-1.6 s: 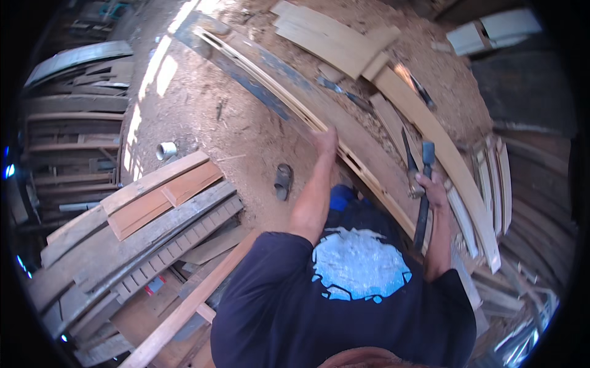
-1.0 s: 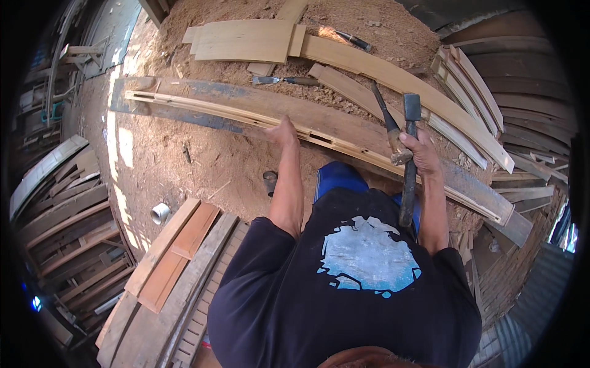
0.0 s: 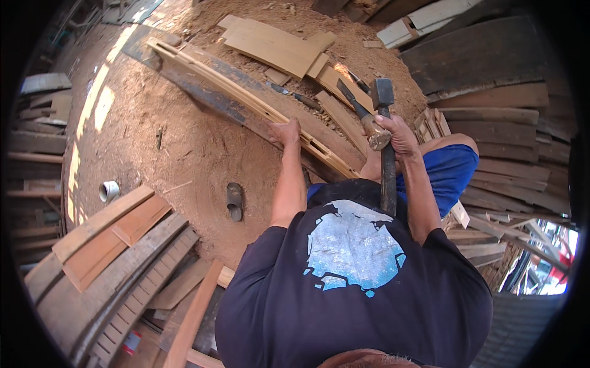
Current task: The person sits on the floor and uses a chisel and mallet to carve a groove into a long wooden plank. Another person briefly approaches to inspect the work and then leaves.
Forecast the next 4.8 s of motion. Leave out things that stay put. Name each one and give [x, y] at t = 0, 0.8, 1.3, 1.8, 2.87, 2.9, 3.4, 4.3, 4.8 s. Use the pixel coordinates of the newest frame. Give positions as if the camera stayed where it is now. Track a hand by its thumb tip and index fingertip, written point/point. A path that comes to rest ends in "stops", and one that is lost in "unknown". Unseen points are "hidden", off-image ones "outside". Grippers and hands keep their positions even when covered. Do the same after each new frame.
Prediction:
hatchet with black handle: [386, 138] [373, 132] [408, 116] [409, 133] [462, 110] [462, 109] [402, 86] [356, 127] [450, 101]
narrow chisel with wooden handle: [363, 114] [355, 131] [306, 94] [321, 111] [322, 122] [321, 122] [314, 132] [320, 140] [311, 109]
long grooved wooden plank: [288, 127] [392, 119] stops
left hand: [292, 119]/[264, 119] [333, 131]/[329, 99] [323, 94]/[311, 88] [335, 105]/[328, 104] [336, 120]/[329, 117] [336, 119]/[329, 117] [330, 129]/[322, 128] [331, 133]/[324, 123] [326, 106]/[318, 103]
right hand: [378, 117]/[371, 123] [359, 126]/[358, 128] [402, 117]/[395, 106] [401, 145]/[397, 142] [444, 115]/[442, 109] [445, 112]/[443, 107] [393, 110]/[392, 93] [367, 140]/[361, 128] [431, 115]/[434, 114]

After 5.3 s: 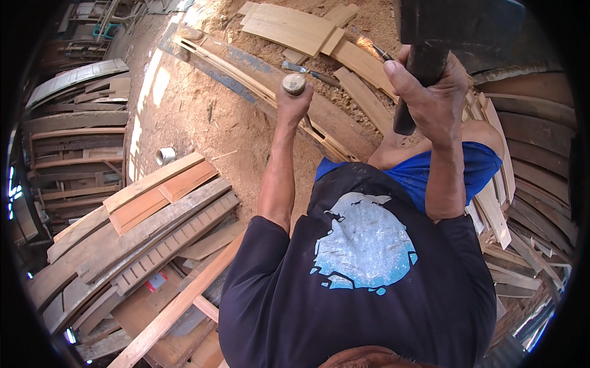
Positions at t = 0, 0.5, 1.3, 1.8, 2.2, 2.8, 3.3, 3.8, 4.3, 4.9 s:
hatchet with black handle: [430, 53] [336, 92] [321, 80] [366, 38] [391, 38] [321, 97] [317, 101] [335, 51] [322, 94] [319, 79]
narrow chisel with wooden handle: [294, 88] [305, 101] [296, 111] [294, 104] [286, 99] [298, 115] [298, 119] [286, 104] [301, 116] [298, 131]
left hand: [311, 85]/[303, 83] [323, 91]/[316, 89] [313, 107]/[305, 105] [308, 97]/[302, 99] [303, 94]/[298, 98] [315, 105]/[306, 97] [313, 107]/[304, 105] [304, 99]/[300, 102] [318, 109]/[310, 103] [316, 123]/[308, 123]
right hand: [388, 69]/[400, 61] [345, 97]/[346, 84] [333, 102]/[333, 88] [327, 70]/[336, 66] [341, 61]/[350, 55] [342, 106]/[337, 95] [330, 100]/[330, 91] [331, 83]/[336, 72] [340, 108]/[341, 98] [326, 107]/[321, 89]

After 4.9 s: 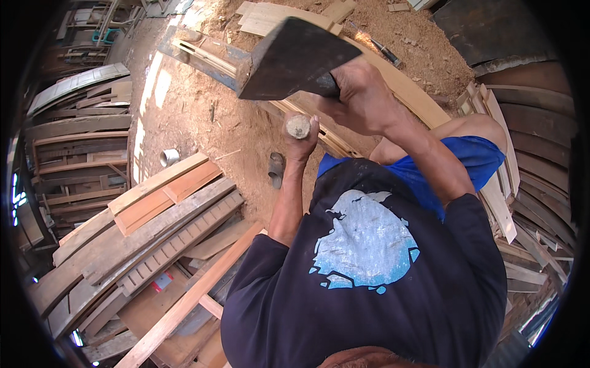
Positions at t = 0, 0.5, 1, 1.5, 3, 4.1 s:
hatchet with black handle: [315, 74] [319, 76] [343, 52] [301, 87] [315, 96] [333, 51]
narrow chisel with wooden handle: [298, 127] [292, 112] [298, 109] [295, 118] [299, 118] [301, 101]
left hand: [316, 119]/[308, 119] [311, 103]/[302, 100] [313, 102]/[304, 105] [312, 111]/[301, 109] [316, 114]/[308, 109] [319, 97]/[311, 97]
right hand: [324, 101]/[318, 83] [334, 98]/[331, 83] [336, 86]/[337, 69] [310, 101]/[303, 85] [332, 112]/[327, 97] [335, 83]/[337, 71]

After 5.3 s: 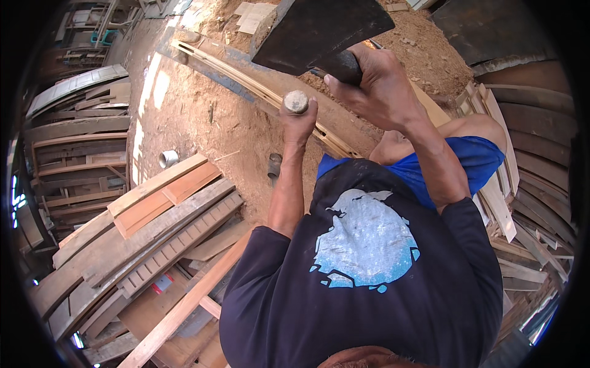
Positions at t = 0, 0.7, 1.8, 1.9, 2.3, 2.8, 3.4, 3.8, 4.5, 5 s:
hatchet with black handle: [334, 51] [315, 100] [314, 90] [315, 94] [319, 92] [304, 84] [322, 75] [336, 58] [305, 65] [309, 96]
narrow chisel with wooden handle: [296, 103] [303, 117] [301, 119] [302, 121] [308, 128] [311, 120] [297, 118] [290, 110] [291, 114] [299, 119]
left hand: [313, 100]/[307, 102] [320, 110]/[311, 102] [319, 113]/[311, 107] [321, 112]/[314, 111] [324, 121]/[314, 116] [329, 121]/[321, 113] [316, 112]/[306, 114] [307, 106]/[299, 109] [309, 109]/[302, 105] [316, 114]/[311, 109]
right hand: [334, 81]/[337, 66] [327, 111]/[323, 98] [331, 111]/[335, 100] [326, 113]/[323, 99] [321, 113]/[311, 98] [322, 109]/[318, 95] [331, 105]/[329, 89] [327, 89]/[333, 81] [316, 102]/[313, 80] [321, 115]/[317, 97]

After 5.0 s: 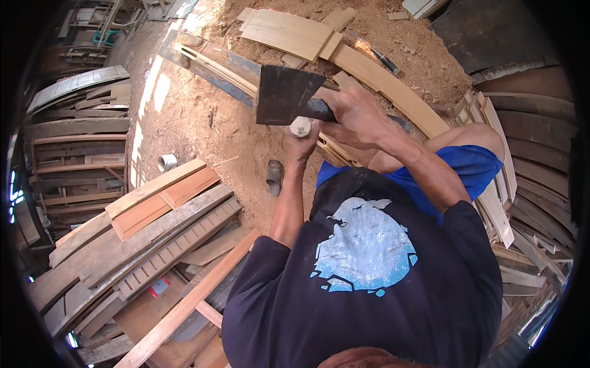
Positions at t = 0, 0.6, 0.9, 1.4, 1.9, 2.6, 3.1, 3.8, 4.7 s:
hatchet with black handle: [312, 105] [328, 78] [357, 65] [357, 66] [363, 65] [321, 120] [330, 82] [321, 109] [317, 88]
narrow chisel with wooden handle: [301, 127] [287, 116] [287, 104] [292, 104] [292, 104] [302, 138] [298, 116] [306, 129] [293, 122]
left hand: [317, 122]/[312, 117] [305, 109]/[296, 112] [306, 100]/[297, 102] [310, 100]/[302, 101] [310, 99]/[302, 101] [317, 122]/[307, 114] [314, 110]/[305, 108] [325, 125]/[316, 115] [313, 115]/[305, 108]
right hand: [323, 124]/[319, 106] [337, 109]/[333, 90] [349, 94]/[347, 78] [348, 95]/[346, 81] [346, 92]/[355, 88] [342, 122]/[334, 115] [341, 103]/[334, 87] [336, 124]/[331, 110] [319, 112]/[324, 106]

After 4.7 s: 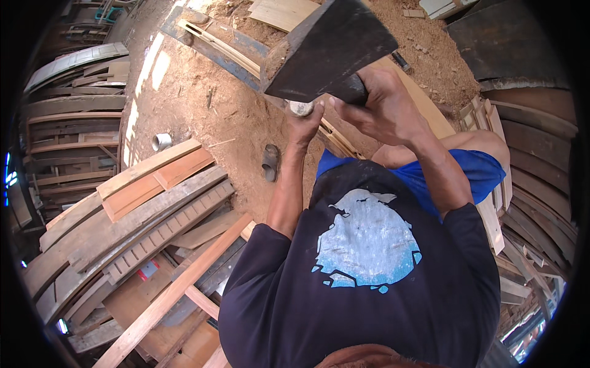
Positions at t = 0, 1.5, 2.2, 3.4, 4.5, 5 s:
hatchet with black handle: [339, 74] [426, 114] [438, 71] [403, 57] [380, 108] [384, 99]
narrow chisel with wooden handle: [301, 107] [340, 93] [359, 108] [359, 108] hidden hidden
long grooved wooden plank: [258, 75] [258, 75] [258, 75] [271, 80] [300, 108] [300, 108]
wide chisel with pale wooden handle: [400, 61] [400, 61] [400, 61] [400, 61] [361, 82] [354, 86]
left hand: [322, 102]/[315, 94] [359, 110]/[367, 97] [322, 74]/[299, 57] [286, 89]/[256, 83] [369, 111]/[373, 79] [358, 89]/[348, 65]
right hand: [338, 99]/[344, 93] [405, 118]/[409, 122] [421, 60]/[427, 66] [404, 67]/[409, 61] [361, 78]/[350, 77] [364, 74]/[364, 85]

